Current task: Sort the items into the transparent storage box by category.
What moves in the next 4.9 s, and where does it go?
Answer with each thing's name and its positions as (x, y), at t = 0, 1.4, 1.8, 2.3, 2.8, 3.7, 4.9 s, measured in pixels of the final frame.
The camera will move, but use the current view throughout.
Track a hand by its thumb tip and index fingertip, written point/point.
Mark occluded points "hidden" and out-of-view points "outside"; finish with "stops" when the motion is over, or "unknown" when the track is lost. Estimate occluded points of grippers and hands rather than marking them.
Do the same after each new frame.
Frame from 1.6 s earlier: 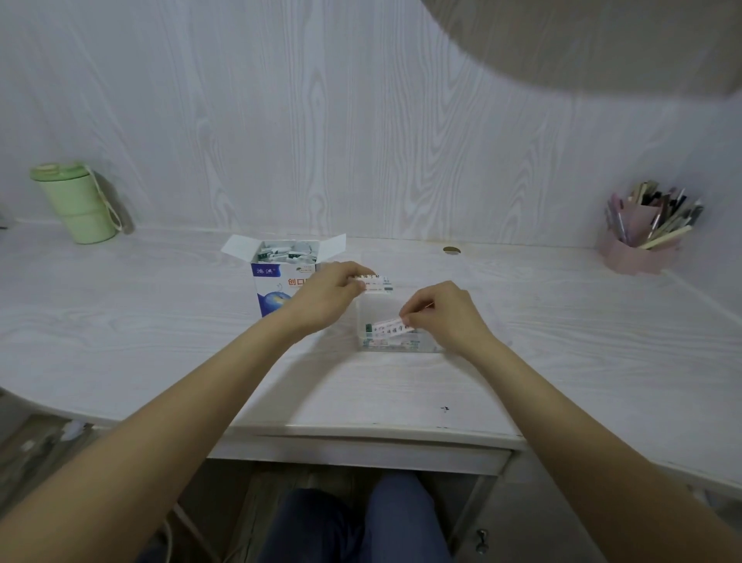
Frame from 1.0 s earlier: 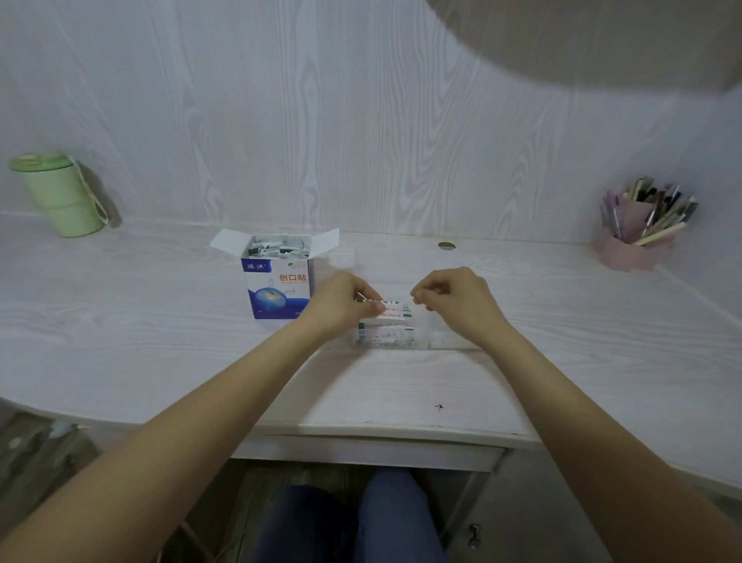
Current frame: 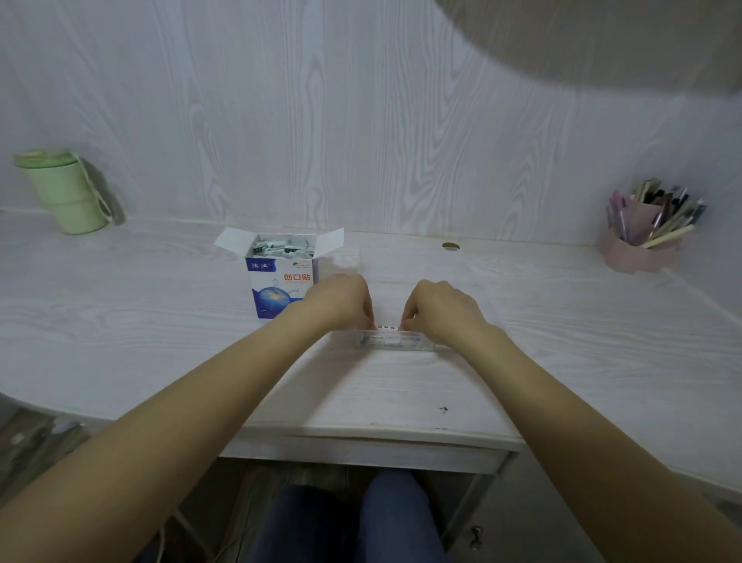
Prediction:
bunch of wrapped adhesive bandages: hidden hidden (296, 246) (303, 225) (364, 222) (358, 274) (351, 274)
left hand: (372, 324)/(371, 320) (277, 253)/(276, 235) (279, 254)/(278, 238) (293, 231)/(283, 206) (369, 232)/(372, 253) (374, 289)/(374, 286) (369, 291)/(367, 292)
right hand: (403, 323)/(405, 318) (310, 238)/(301, 232) (310, 234)/(298, 241) (310, 201)/(307, 204) (368, 218)/(374, 215) (395, 299)/(401, 288) (385, 296)/(385, 279)

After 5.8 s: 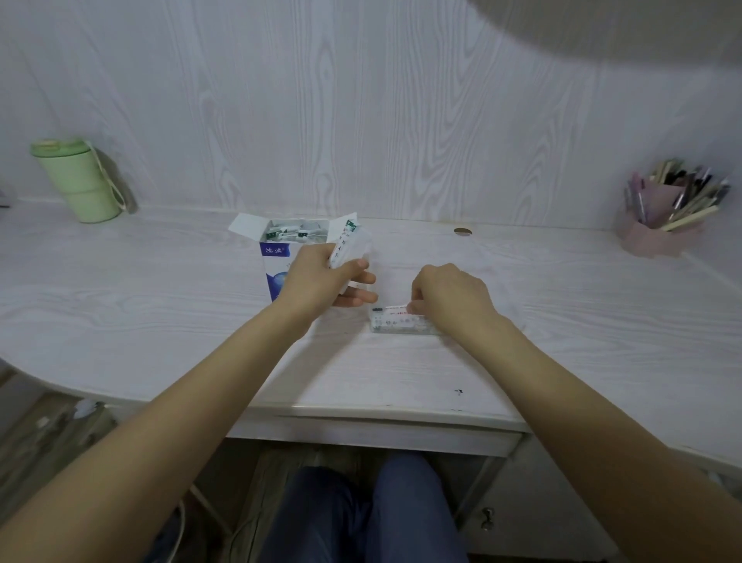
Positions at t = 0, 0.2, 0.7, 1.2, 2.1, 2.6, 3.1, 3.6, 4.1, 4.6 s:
bunch of wrapped adhesive bandages: (347, 245) (347, 244) (372, 264) (402, 252) (429, 251) (386, 241) (379, 246) (383, 255) (372, 257) (367, 249)
white wrapped adhesive bandage: hidden hidden hidden (423, 282) (464, 280) (424, 292) (398, 317) stops
left hand: (364, 260)/(363, 257) (364, 260)/(365, 257) (387, 281)/(389, 278) (419, 265)/(424, 268) (443, 262)/(447, 261) (393, 240)/(396, 238) (384, 247)/(390, 248) (402, 267)/(405, 264) (384, 259)/(383, 271) (379, 247)/(386, 271)
right hand: (412, 299)/(420, 294) (401, 300)/(415, 288) (397, 261)/(394, 254) (435, 270)/(436, 260) (489, 268)/(490, 270) (439, 292)/(436, 281) (419, 302)/(405, 304) (403, 271)/(405, 260) (405, 272)/(411, 249) (409, 268)/(415, 270)

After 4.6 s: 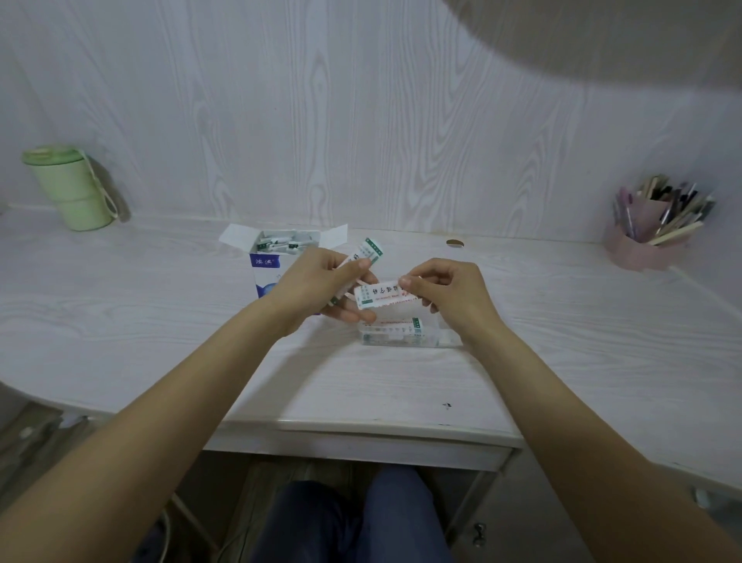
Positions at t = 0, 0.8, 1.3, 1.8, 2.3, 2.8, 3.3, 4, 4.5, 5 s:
bunch of wrapped adhesive bandages: (357, 261) (354, 257) (379, 280) (393, 316) (389, 324) stops
white wrapped adhesive bandage: (385, 294) (391, 325) (391, 325) hidden hidden hidden hidden hidden hidden hidden
bunch of wrapped adhesive bandages: hidden hidden hidden hidden hidden hidden hidden (299, 240) (306, 227) (332, 205)
left hand: (369, 260)/(375, 283) (368, 273)/(369, 275) (366, 274)/(375, 279) (374, 311)/(374, 306) (374, 314)/(375, 312) (358, 269)/(363, 269) (292, 269)/(290, 226) (284, 270)/(280, 247) (285, 265)/(292, 239) (298, 268)/(286, 241)
right hand: (399, 281)/(404, 283) (389, 281)/(383, 283) (395, 272)/(389, 256) (409, 311)/(407, 309) (402, 319)/(411, 318) (390, 265)/(386, 274) (314, 240)/(310, 239) (305, 230)/(302, 233) (301, 223)/(303, 215) (339, 192)/(335, 194)

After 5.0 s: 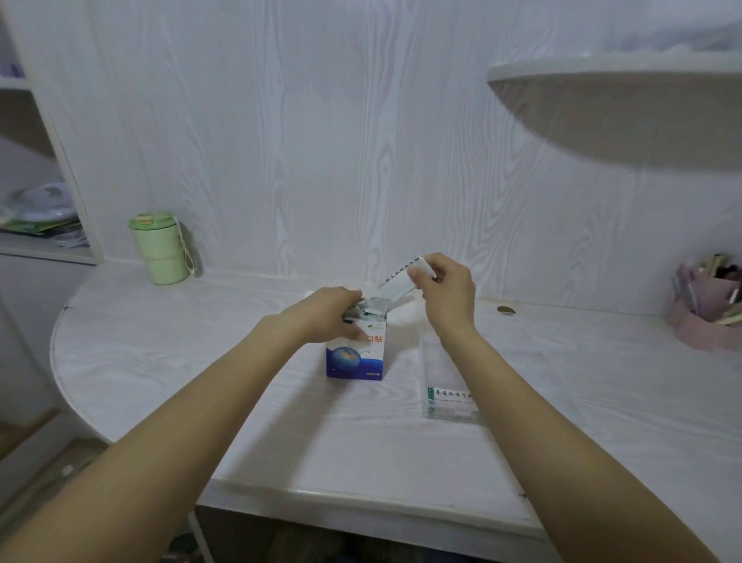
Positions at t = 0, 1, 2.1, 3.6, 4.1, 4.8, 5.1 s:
bunch of wrapped adhesive bandages: (405, 280) (453, 339) (423, 321) (434, 335) (438, 343) (441, 342) (425, 334)
white wrapped adhesive bandage: hidden (466, 367) (462, 359) (468, 401) stops
white wrapped adhesive bandage: hidden hidden hidden (448, 360) (450, 368) (463, 365) (463, 372)
left hand: (367, 336)/(354, 308) (464, 353)/(468, 351) (434, 339)/(428, 325) (445, 343)/(445, 344) (454, 350)/(452, 357) (448, 364)/(450, 359) (429, 344)/(431, 355)
right hand: (412, 269)/(409, 270) (475, 351)/(477, 329) (478, 349)/(477, 352) (454, 353)/(463, 327) (456, 357)/(461, 337) (467, 357)/(471, 337) (479, 366)/(478, 365)

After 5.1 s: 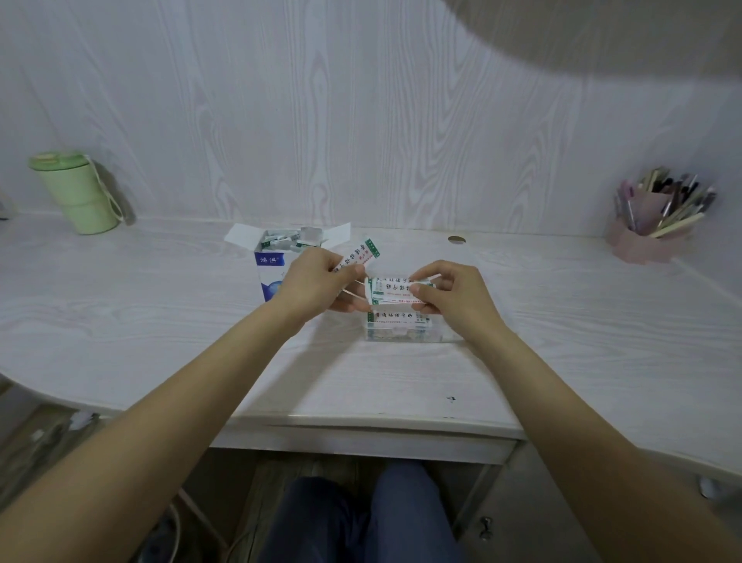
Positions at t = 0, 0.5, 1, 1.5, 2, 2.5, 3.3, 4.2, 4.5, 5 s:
bunch of wrapped adhesive bandages: (357, 258) (361, 260) (379, 282) (379, 278) (382, 277) (395, 311) (399, 293) (390, 317) stops
white wrapped adhesive bandage: (394, 291) (390, 315) (396, 318) (392, 316) (397, 317) (397, 317) (397, 317) hidden hidden hidden
left hand: (360, 267)/(365, 279) (364, 267)/(368, 281) (382, 286)/(379, 303) (382, 282)/(380, 295) (386, 286)/(387, 288) (357, 241)/(366, 263) (388, 294)/(391, 276) (350, 258)/(357, 250) (283, 247)/(288, 209) (281, 258)/(278, 212)
right hand: (412, 287)/(411, 284) (402, 305)/(407, 308) (420, 299)/(430, 300) (404, 310)/(428, 301) (401, 273)/(406, 267) (416, 299)/(408, 302) (414, 288)/(413, 283) (389, 254)/(385, 262) (315, 219)/(304, 215) (300, 229)/(297, 231)

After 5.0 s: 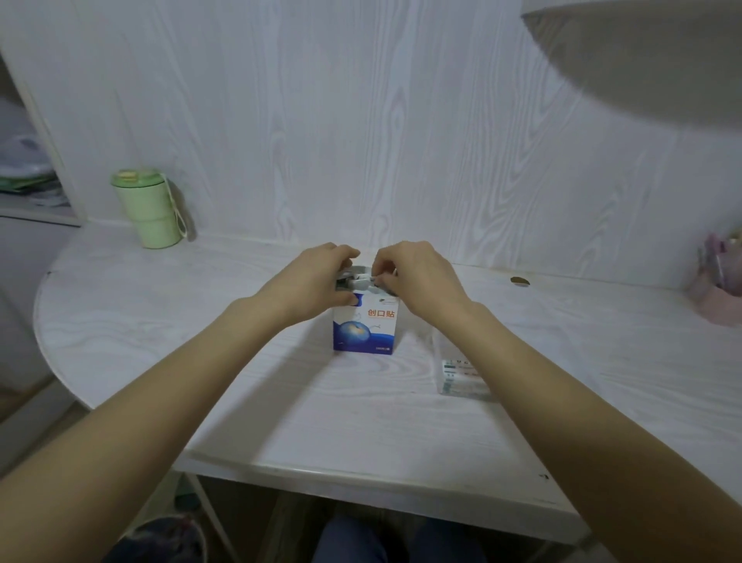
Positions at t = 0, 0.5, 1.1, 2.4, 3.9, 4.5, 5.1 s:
bunch of wrapped adhesive bandages: (369, 280) (377, 276) (385, 276) (411, 250) (477, 309) (508, 299) (529, 300)
white wrapped adhesive bandage: hidden hidden hidden hidden (494, 333) (551, 350) (539, 371)
left hand: (358, 298)/(356, 248) (357, 297)/(358, 264) (362, 276)/(358, 269) (382, 261)/(379, 246) (472, 317)/(478, 312) (500, 303)/(504, 296) (519, 302)/(523, 296)
right hand: (381, 270)/(375, 271) (387, 259)/(389, 261) (393, 262)/(395, 260) (417, 242)/(421, 240) (505, 332)/(510, 318) (567, 335)/(561, 336) (529, 343)/(549, 374)

